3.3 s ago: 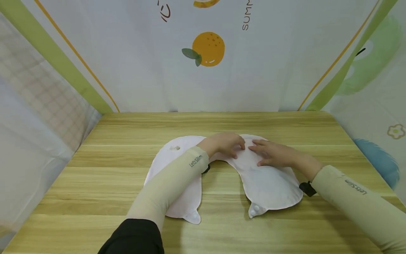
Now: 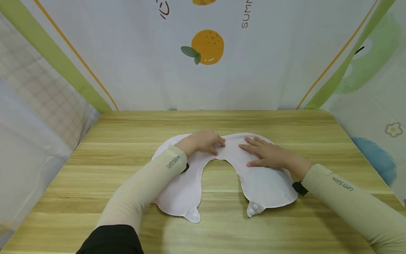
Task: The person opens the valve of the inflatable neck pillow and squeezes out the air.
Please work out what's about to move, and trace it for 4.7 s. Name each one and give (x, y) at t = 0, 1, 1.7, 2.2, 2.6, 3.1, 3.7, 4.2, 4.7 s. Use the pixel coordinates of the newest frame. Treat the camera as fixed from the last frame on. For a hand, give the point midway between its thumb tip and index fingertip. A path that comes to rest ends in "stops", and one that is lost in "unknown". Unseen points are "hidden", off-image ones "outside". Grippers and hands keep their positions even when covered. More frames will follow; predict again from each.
left hand: (218, 151) (212, 152) (207, 152) (202, 152) (200, 152) (195, 151) (189, 151) (186, 151) (181, 150)

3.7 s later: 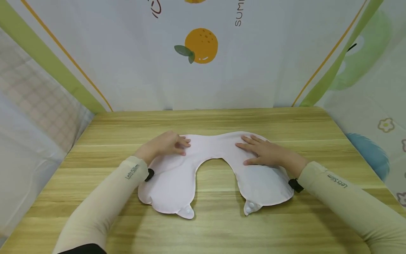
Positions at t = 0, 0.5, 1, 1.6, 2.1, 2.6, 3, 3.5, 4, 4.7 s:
left hand: (184, 151) (182, 151) (177, 150) (191, 151) (197, 150) (199, 152) (198, 155) (194, 156) (188, 156) (178, 156)

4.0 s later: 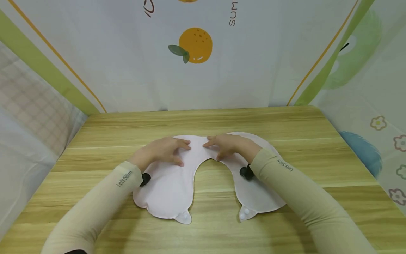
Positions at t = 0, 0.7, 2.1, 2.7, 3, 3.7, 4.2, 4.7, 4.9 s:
left hand: (184, 157) (174, 157) (152, 158) (158, 174) (160, 194) (159, 204) (158, 205) (153, 201) (153, 201)
right hand: (208, 153) (208, 153) (206, 152) (184, 169) (178, 186) (177, 206) (176, 203) (177, 195) (177, 193)

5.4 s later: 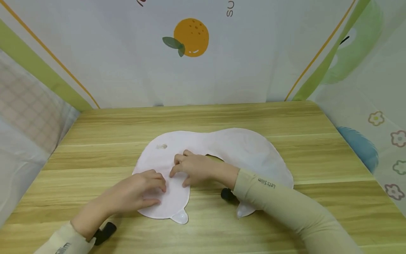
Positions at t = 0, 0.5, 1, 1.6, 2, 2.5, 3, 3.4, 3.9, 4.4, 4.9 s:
left hand: (159, 199) (157, 200) (151, 197) (144, 192) (139, 189) (149, 174) (159, 169) (154, 169) (143, 171) (153, 163) (155, 162)
right hand: (174, 183) (174, 180) (172, 177) (171, 175) (170, 171) (170, 165) (171, 164) (172, 160) (176, 155) unknown

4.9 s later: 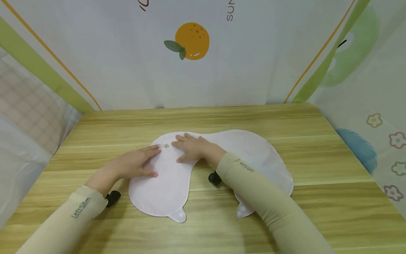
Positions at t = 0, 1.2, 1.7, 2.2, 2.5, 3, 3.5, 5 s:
left hand: (156, 163) (138, 173) (147, 181) (146, 182) (146, 183) (149, 172) (163, 150) (173, 148)
right hand: (170, 152) (175, 152) (156, 189) (154, 210) (158, 201) (164, 177) (169, 161) unknown

